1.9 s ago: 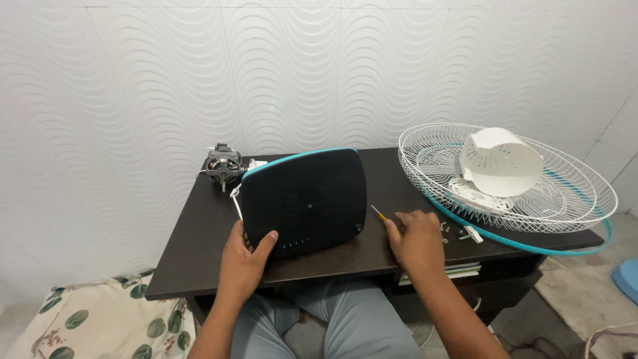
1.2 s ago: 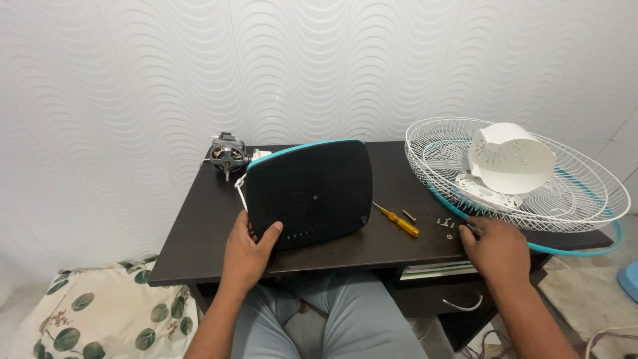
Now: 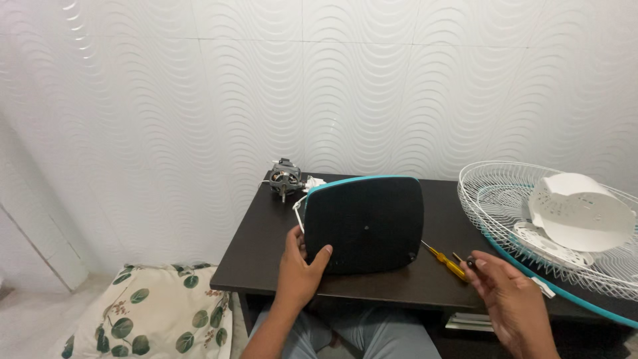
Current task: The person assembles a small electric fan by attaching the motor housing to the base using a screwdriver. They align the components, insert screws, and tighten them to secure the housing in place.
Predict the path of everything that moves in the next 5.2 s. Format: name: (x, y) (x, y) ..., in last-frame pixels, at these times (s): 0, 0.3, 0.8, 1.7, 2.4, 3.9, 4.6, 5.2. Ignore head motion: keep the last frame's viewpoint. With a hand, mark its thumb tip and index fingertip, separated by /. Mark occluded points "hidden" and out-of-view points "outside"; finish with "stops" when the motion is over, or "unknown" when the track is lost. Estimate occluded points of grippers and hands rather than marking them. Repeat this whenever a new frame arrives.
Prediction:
black fan base with teal rim: (364, 225) (366, 228) (373, 230) (351, 238) (349, 240) (348, 242) (350, 241) (351, 237)
small black rubber foot with screw: (471, 262) (438, 245) (437, 237) (429, 237) (414, 214) (407, 209) stops
left hand: (329, 246)/(307, 226) (323, 240)/(291, 217) (426, 218)/(431, 156) (402, 231)/(409, 194) (402, 235)/(409, 196) (401, 232)/(402, 188) (413, 221)/(423, 195) (412, 217)/(420, 195)
right hand: (486, 261)/(476, 258) (449, 250)/(441, 247) (439, 240)/(435, 233) (429, 243)/(430, 232) (418, 219)/(417, 213) (411, 211)/(407, 202) (418, 213)/(411, 206) (376, 291)/(423, 218)

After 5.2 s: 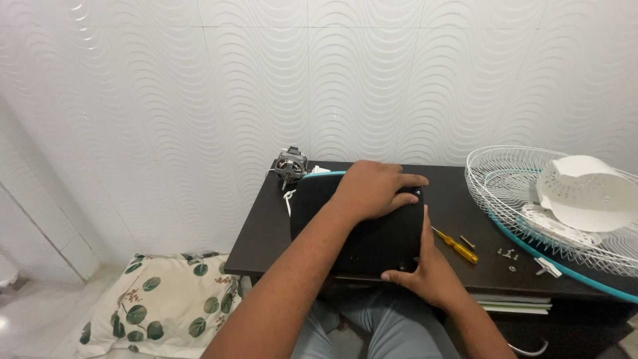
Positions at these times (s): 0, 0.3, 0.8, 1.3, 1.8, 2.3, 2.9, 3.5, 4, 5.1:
yellow-handled screwdriver: (456, 245) (456, 245) (456, 245) (456, 245) (456, 245) (456, 245) (456, 245) (456, 245) (456, 245) (447, 224)
left hand: (417, 202)/(425, 180) (412, 201)/(421, 180) (406, 200)/(416, 179) (407, 205)/(418, 185) (406, 201)/(417, 181) (410, 202)/(418, 180) (407, 207)/(419, 179) (410, 198)/(420, 181) (405, 196)/(417, 187) (410, 201)/(419, 189)
right hand: (382, 276)/(428, 203) (387, 277)/(430, 204) (394, 271)/(425, 213) (386, 275)/(415, 206) (393, 272)/(418, 212) (420, 198)/(420, 190) (413, 194)/(418, 190) (416, 191)/(421, 189) (483, 244)/(478, 235) (445, 226)/(451, 211)

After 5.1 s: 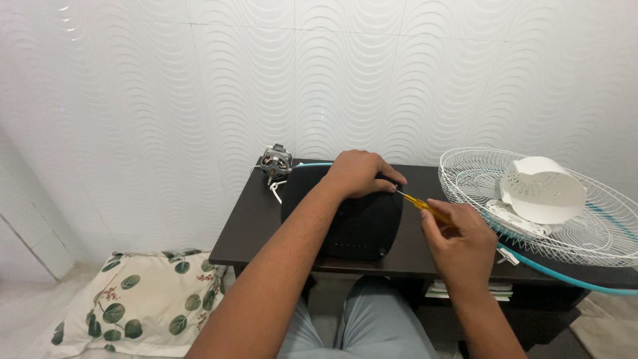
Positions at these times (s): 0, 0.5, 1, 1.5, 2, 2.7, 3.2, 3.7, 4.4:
yellow-handled screwdriver: (425, 206) (431, 204) (426, 200) (424, 198) (416, 200) (414, 199) (413, 199) (413, 199) (414, 193)
right hand: (424, 213)/(429, 200) (426, 204)/(433, 194) (419, 200)/(426, 190) (416, 190)/(429, 189) (408, 199)/(421, 202) (412, 198)/(423, 202) (411, 202)/(425, 190) (414, 205)/(424, 192) (411, 195)/(425, 181)

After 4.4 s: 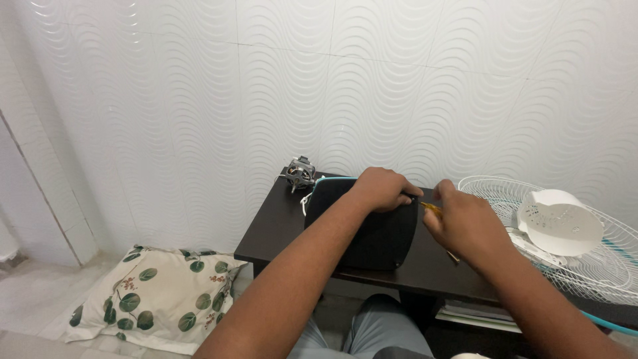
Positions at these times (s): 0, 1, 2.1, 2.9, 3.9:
right hand: (428, 213)/(442, 201) (430, 200)/(448, 204) (423, 204)/(440, 206) (433, 206)/(443, 199) (423, 200)/(433, 197)

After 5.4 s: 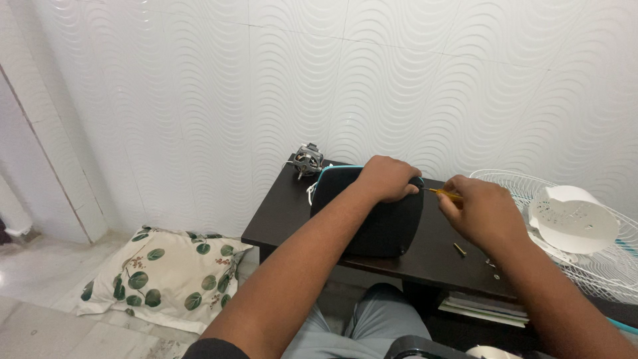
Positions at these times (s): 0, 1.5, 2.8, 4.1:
yellow-handled screwdriver: (448, 194) (447, 197) (435, 191) (427, 186)
right hand: (441, 200)/(451, 188) (441, 205)/(449, 191) (439, 201)/(449, 194) (427, 192)/(434, 187)

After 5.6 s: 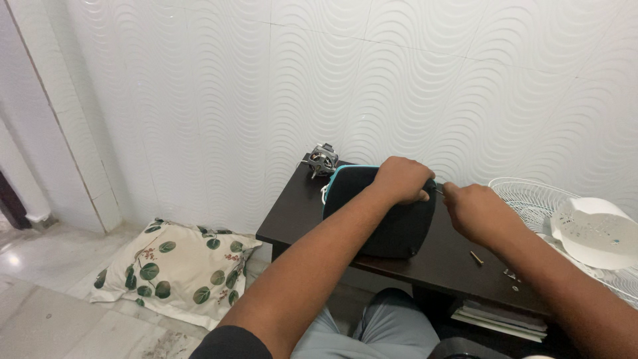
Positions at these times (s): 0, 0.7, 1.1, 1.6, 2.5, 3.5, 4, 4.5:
black fan base with teal rim: (379, 212) (380, 213) (380, 213) (380, 214) (380, 215) (404, 219) (401, 212) (393, 201)
yellow-handled screwdriver: (443, 189) (450, 198) (452, 201) (444, 196) (464, 212) (458, 242) (461, 234) (452, 234)
left hand: (425, 201)/(428, 180) (426, 200)/(427, 181) (427, 201)/(430, 177) (426, 202)/(430, 180) (426, 204)/(431, 181) (389, 203)/(380, 165) (375, 195)/(364, 172) (358, 195)/(344, 175)
right hand: (446, 203)/(452, 200) (450, 194)/(448, 200) (452, 199)/(448, 209) (446, 202)/(452, 206) (457, 219)/(451, 221) (439, 233)/(445, 230) (450, 231)/(446, 229) (460, 236)/(445, 231)

